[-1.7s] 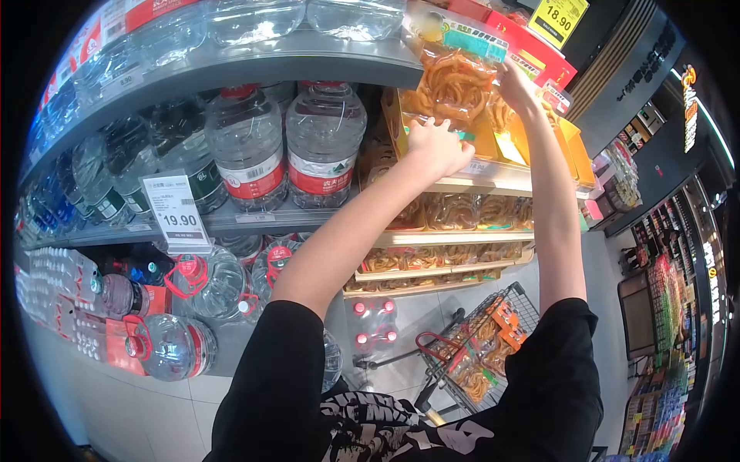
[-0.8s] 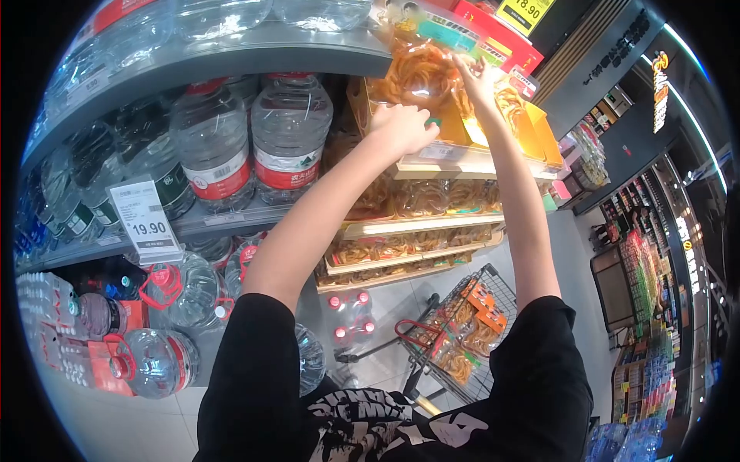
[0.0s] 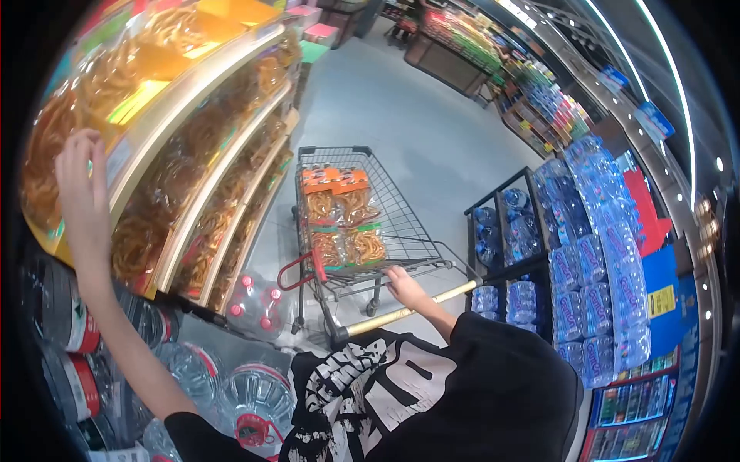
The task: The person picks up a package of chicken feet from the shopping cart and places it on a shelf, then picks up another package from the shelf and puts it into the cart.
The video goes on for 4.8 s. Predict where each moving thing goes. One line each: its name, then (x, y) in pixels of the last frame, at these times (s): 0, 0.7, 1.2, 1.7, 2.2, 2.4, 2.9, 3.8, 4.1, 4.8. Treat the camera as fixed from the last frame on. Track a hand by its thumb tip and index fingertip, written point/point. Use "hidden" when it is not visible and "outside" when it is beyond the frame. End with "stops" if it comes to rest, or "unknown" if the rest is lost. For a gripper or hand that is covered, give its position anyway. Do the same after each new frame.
clear chicken feet package with teal label: (328, 248) (328, 248) (328, 248) (328, 247) (325, 249) (326, 248) (355, 226) (387, 259) (373, 289) (369, 299)
left hand: (99, 151)/(94, 141) (347, 249)/(349, 238) (339, 252)/(329, 252) (351, 262)/(335, 256) (346, 263)/(337, 262) (347, 259)/(341, 261) (349, 237)/(341, 241) (381, 279)/(375, 278) (359, 312)/(353, 311) (351, 320)/(353, 318)
right hand: (384, 284)/(383, 271) (362, 263)/(365, 261) (378, 265)/(381, 261) (387, 260)/(391, 256) (385, 273)/(387, 268) (384, 272)/(384, 267) (379, 254)/(378, 249) (406, 228)/(369, 257) (394, 247)/(369, 282) (388, 261)/(369, 298)

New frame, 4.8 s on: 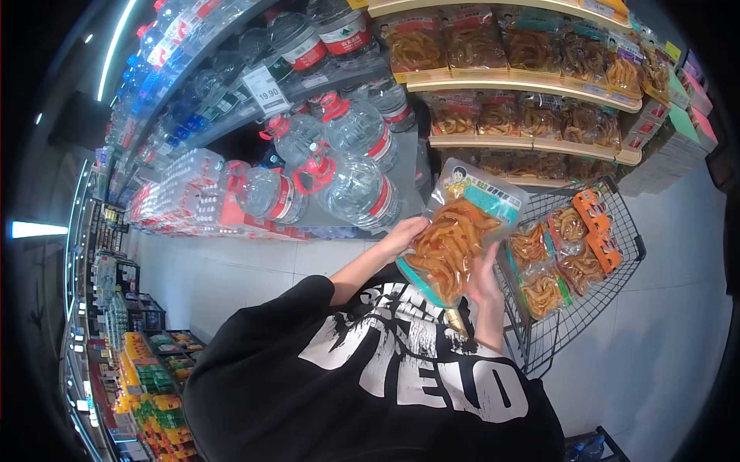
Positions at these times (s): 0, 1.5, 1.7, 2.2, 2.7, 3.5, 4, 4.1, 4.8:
clear chicken feet package with teal label: (454, 239) (350, 232) (359, 227) (370, 238) (402, 225) (403, 194) (368, 150) (360, 148) (319, 158)
left hand: (428, 223)/(434, 233) (319, 234)/(327, 239) (333, 246)/(335, 241) (339, 234)/(336, 225) (370, 226)/(371, 219) (371, 195)/(372, 185) (347, 159)/(346, 156) (337, 154)/(342, 153) (322, 154)/(332, 155)
right hand: (498, 240)/(454, 237) (361, 240)/(374, 227) (367, 240)/(379, 227) (398, 229)/(389, 222) (424, 223)/(424, 213) (426, 187)/(421, 183) (391, 144)/(393, 138) (380, 139)/(386, 134) (385, 111)/(381, 123)

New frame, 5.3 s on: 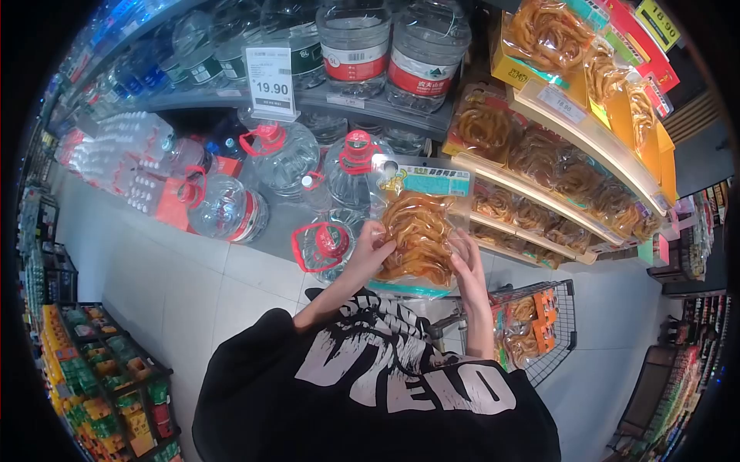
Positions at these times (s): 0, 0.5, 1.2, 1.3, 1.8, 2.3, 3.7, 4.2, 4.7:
clear chicken feet package with teal label: (417, 231) (485, 212) (637, 36) (629, 28) (554, 37) (557, 40) (557, 36) (562, 36) (565, 40)
left hand: (394, 241)/(385, 233) (436, 199)/(438, 188) (552, 34)/outside (543, 43)/(528, 8) (558, 85)/(551, 73) (560, 81)/(546, 71) (564, 77)/(545, 71) (563, 75)/(544, 70) (552, 37)/(546, 26)
right hand: (452, 255)/(461, 231) (503, 226)/(519, 218) (670, 76)/(678, 72) (665, 60)/(673, 59) (577, 34)/(583, 35) (584, 44)/(590, 48) (603, 173)/(620, 157) (485, 411)/(491, 412) (499, 401)/(494, 406)

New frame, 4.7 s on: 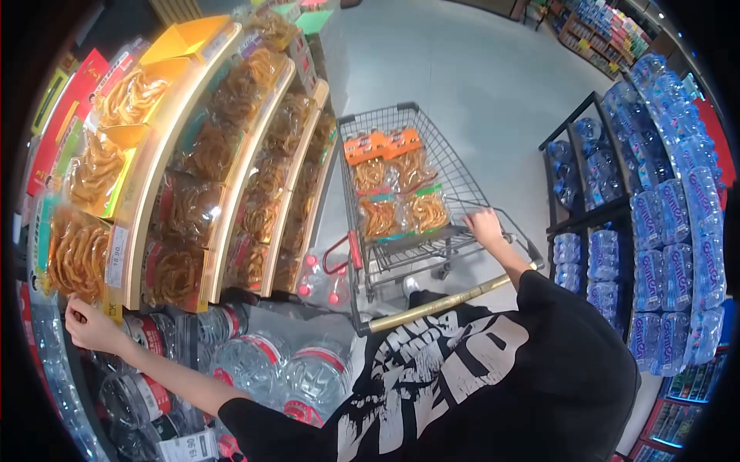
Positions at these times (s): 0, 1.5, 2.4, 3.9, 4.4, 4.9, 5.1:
clear chicken feet package with teal label: (379, 217) (381, 216) (387, 204) hidden (442, 210) hidden hidden
left hand: (72, 297)/(67, 296) (407, 236)/(394, 229) (390, 205)/(387, 210) (481, 240)/(477, 241) (419, 243)/(417, 235) (414, 255)/(416, 250) (415, 256)/(419, 252)
right hand: (463, 218)/(470, 221) (420, 249)/(418, 247) (419, 250)/(416, 247) unknown

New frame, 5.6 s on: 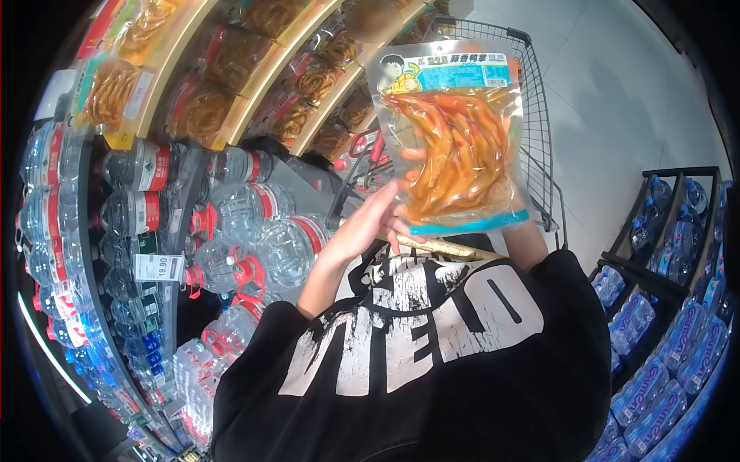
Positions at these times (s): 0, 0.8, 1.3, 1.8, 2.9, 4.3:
clear chicken feet package with teal label: hidden (427, 157) (364, 113) (443, 123) (441, 142) (126, 145)
left hand: (392, 181)/(415, 183) (378, 156)/(397, 155) (405, 133)/(399, 151) (422, 123)/(436, 144) (321, 185)/(341, 190) (139, 205)/(120, 208)

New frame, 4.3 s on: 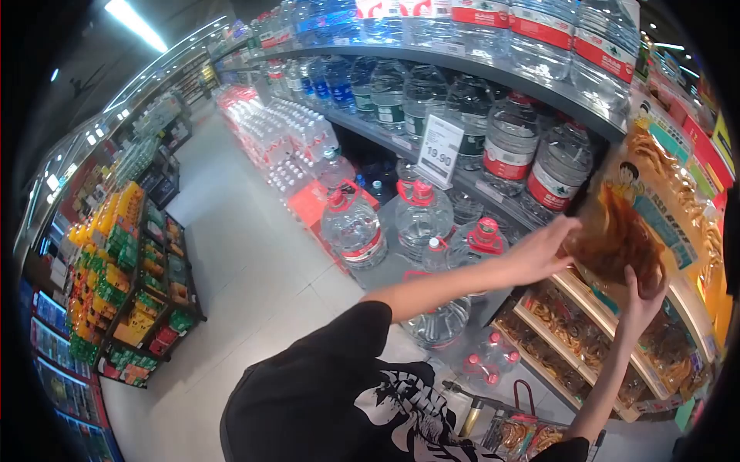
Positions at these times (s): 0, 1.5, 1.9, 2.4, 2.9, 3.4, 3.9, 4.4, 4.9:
clear chicken feet package with teal label: (619, 237) (645, 174) (649, 177) (649, 177) (649, 177) (649, 177) hidden hidden hidden
clear chicken feet package with teal label: hidden hidden (519, 439) (519, 439) (519, 439) (520, 434) (518, 431) (517, 430) (538, 448)
left hand: (568, 259)/(574, 224) (642, 217)/(630, 200) (640, 282)/(655, 274) (518, 421)/(535, 410) (515, 421)/(533, 410) (516, 418)/(533, 410) (512, 418)/(526, 409) stops
right hand: (633, 269)/(657, 254) (669, 244)/(684, 238) (514, 454)/(520, 455) outside (495, 437)/(495, 435) (503, 423)/(508, 419) (504, 420)/(509, 415) (500, 423)/(508, 418) (542, 453)/(548, 446)

